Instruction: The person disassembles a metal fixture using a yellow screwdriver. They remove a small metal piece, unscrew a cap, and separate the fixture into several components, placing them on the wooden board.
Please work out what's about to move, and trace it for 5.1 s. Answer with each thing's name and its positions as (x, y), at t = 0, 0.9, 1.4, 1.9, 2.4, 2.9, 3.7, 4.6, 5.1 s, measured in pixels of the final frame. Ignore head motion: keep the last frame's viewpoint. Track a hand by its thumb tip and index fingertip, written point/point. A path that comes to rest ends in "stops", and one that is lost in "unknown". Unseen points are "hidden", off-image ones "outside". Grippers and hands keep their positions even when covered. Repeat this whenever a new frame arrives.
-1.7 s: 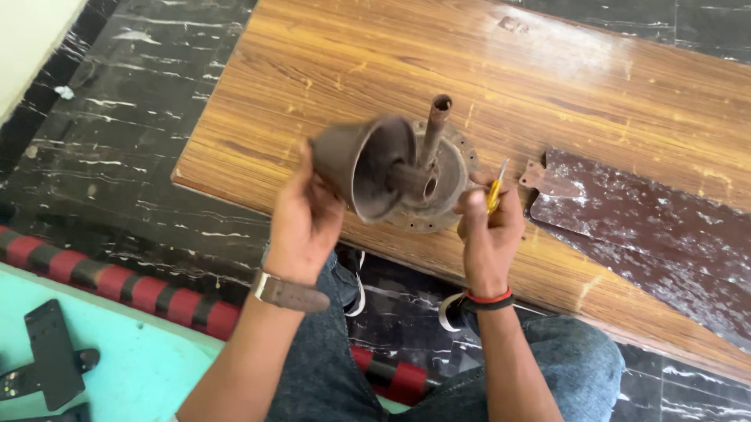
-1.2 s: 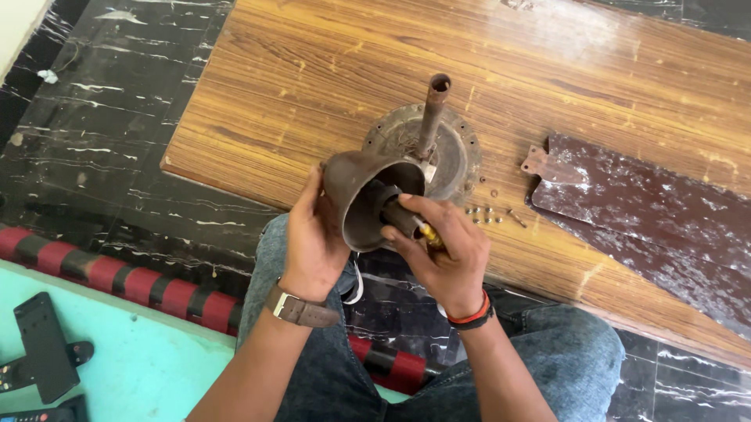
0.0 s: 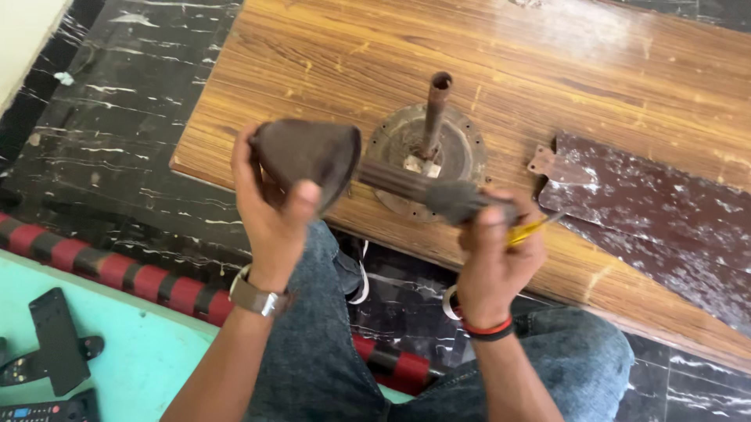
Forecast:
brown bell-shaped canopy cup: (305, 158) (394, 212) (439, 244) (472, 255) (471, 246) (433, 217) (384, 216) (304, 144) (273, 153)
short brown pipe with taped collar: (437, 195) (471, 295) (479, 336) (481, 343) (481, 336) (474, 312) (461, 290) (463, 203) (418, 222)
yellow screwdriver: (526, 232) (496, 224) (538, 234) (526, 237) (513, 239) (503, 241) (476, 221) (509, 204) (461, 218)
left hand: (316, 192)/(259, 128) (427, 299)/(383, 248) (446, 326)/(410, 324) (429, 328)/(403, 313) (420, 312)/(398, 301) (410, 282)/(387, 270) (377, 246)/(362, 223) (322, 135)/(294, 121) (401, 236)/(398, 209)
right hand: (490, 210)/(491, 206) (473, 229)/(448, 232) (471, 252)/(473, 213) (471, 267)/(474, 222) (481, 265)/(483, 224) (469, 253)/(462, 229) (450, 222)/(436, 233) (497, 190)/(472, 194) (451, 205)/(425, 212)

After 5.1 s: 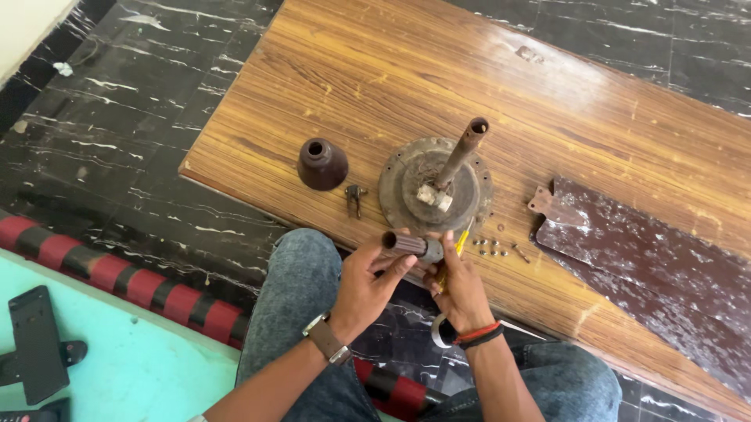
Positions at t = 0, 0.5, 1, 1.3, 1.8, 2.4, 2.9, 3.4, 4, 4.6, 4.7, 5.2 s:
short brown pipe with taped collar: (419, 246) (360, 130) (368, 124) (370, 107) (387, 137) stops
yellow screwdriver: (460, 245) (477, 241) (494, 231) (513, 238) (535, 269) (491, 286) (444, 313) (447, 316) (454, 310) (465, 296) (463, 296) (459, 293)
left hand: (412, 257)/(409, 231) (366, 136)/(355, 129) (373, 133)/(361, 129) (377, 118)/(366, 110) (394, 269)/(391, 268) (388, 277)/(380, 294) (378, 277)/(373, 303) (376, 282)/(373, 304) (386, 280)/(382, 291) (373, 276)/(367, 282) (371, 276)/(364, 284) (365, 279)/(360, 287)
right hand: (453, 232)/(426, 237) (465, 236)/(448, 238) (488, 236)/(474, 232) (505, 241)/(493, 234) (530, 267)/(530, 255) (492, 284)/(493, 279) (444, 325)/(447, 315) (445, 329)/(450, 317) (448, 318)/(456, 308) (458, 299)/(463, 292) (456, 299)/(462, 292) (452, 298)/(457, 290)

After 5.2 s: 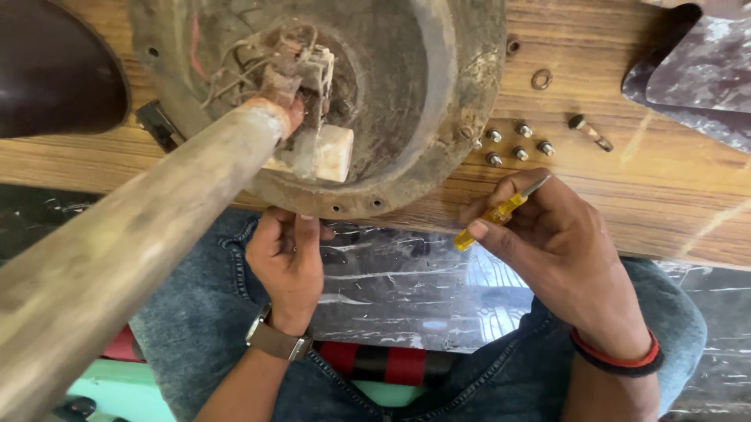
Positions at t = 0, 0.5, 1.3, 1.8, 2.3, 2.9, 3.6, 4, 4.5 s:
yellow screwdriver: (501, 212) (508, 216) (559, 241) (564, 263) (657, 337) (623, 301) (630, 247) (650, 234) (657, 207)
left hand: (309, 209)/(310, 218) (292, 222)/(295, 217) (319, 202)/(322, 210) (330, 220)/(335, 232) (304, 158)/(316, 167) (305, 145)/(325, 130) (299, 127)/(327, 101) (308, 129)/(331, 114) (313, 137)/(336, 127)
right hand: (482, 229)/(496, 203) (486, 232)/(503, 207) (534, 251)/(556, 225) (551, 269)/(556, 240) (687, 347)/(653, 306) (652, 297)/(628, 277) (646, 242)/(626, 221) (667, 220)/(651, 199) (675, 194)/(661, 174)

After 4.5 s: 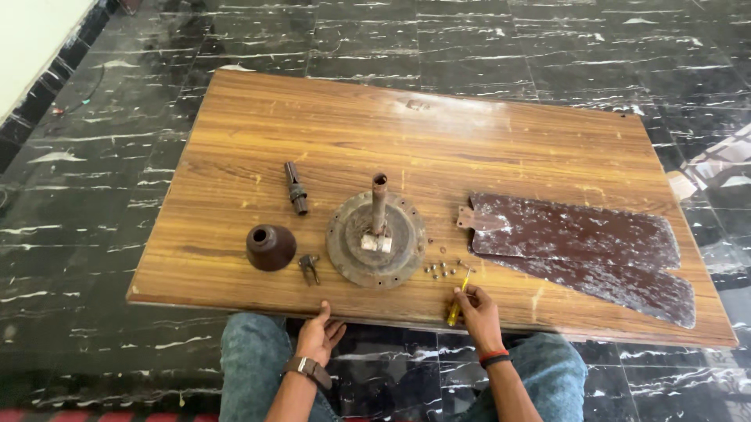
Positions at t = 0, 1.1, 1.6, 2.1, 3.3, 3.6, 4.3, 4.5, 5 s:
short brown pipe with taped collar: (296, 189) (296, 189) (296, 189) (296, 189) (301, 181) (324, 247) (331, 266) (339, 261) (335, 260)
yellow screwdriver: (459, 299) (453, 284) (457, 285) (453, 287) (455, 282) (451, 290) (440, 291) (440, 288) (432, 288)
left hand: (327, 301)/(333, 305) (349, 280)/(350, 282) (353, 293)/(349, 291) (368, 300)/(363, 296) (324, 190)/(308, 177) (349, 277)/(334, 252) (354, 297)/(341, 273) (356, 293)/(328, 264) (351, 296)/(315, 271)
right hand: (457, 289)/(455, 290) (451, 285)/(455, 279) (456, 284)/(454, 281) (452, 285)/(446, 286) (455, 283)/(450, 283) (451, 285)/(448, 285) (441, 292)/(449, 285) (446, 290)/(447, 284) (438, 295)/(443, 288)

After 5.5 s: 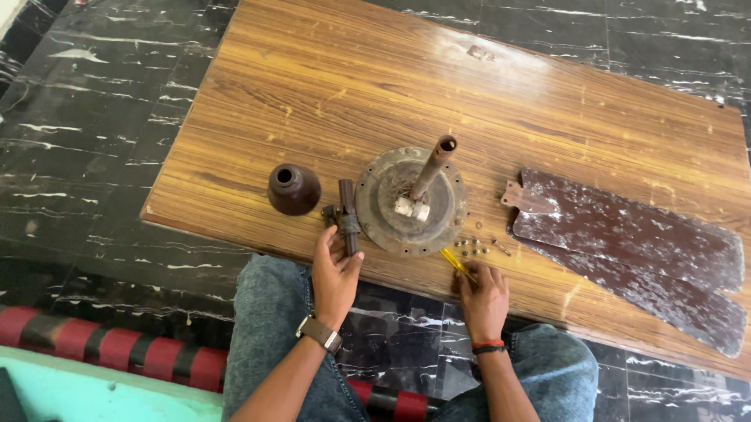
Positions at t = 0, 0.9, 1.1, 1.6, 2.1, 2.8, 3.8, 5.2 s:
short brown pipe with taped collar: (349, 217) (347, 204) (347, 198) (340, 195) stops
yellow screwdriver: (458, 265) (457, 264) (456, 263) (454, 259) (455, 251) (457, 253) (454, 249) (463, 237)
left hand: (361, 254)/(335, 226) (348, 240)/(331, 218) (346, 231)/(329, 207) (358, 241)/(342, 220) (368, 246)/(358, 236) (370, 253)/(365, 249) stops
right hand: (461, 273)/(469, 266) (460, 273)/(469, 266) (460, 272)/(467, 265) (461, 272)/(467, 264) (460, 265)/(469, 258) (460, 262)/(467, 258) (464, 263)/(465, 265) (473, 258)/(469, 249)

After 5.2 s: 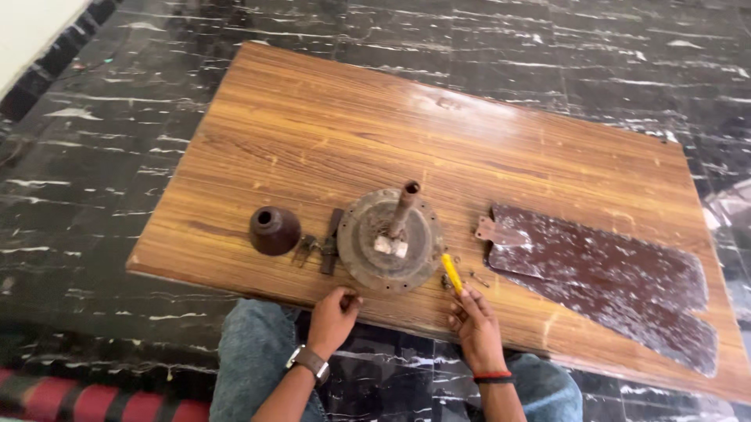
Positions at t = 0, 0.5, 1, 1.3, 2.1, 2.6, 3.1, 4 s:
yellow screwdriver: (453, 275) (448, 273) (444, 279) (456, 286) (456, 291) (451, 292) (448, 292) (456, 291)
left hand: (360, 298)/(354, 295) (363, 296)/(357, 292) (345, 283)/(339, 282) (333, 272)/(316, 267) (335, 271)/(325, 265) (337, 268)/(328, 263) (337, 273)/(326, 264) (357, 286)/(342, 267)
right hand: (465, 296)/(460, 287) (462, 293)/(456, 284) (460, 298)/(451, 284) (464, 300)/(453, 284) (451, 301)/(452, 289) (451, 302)/(452, 292) (450, 302)/(446, 287) (459, 296)/(452, 286)

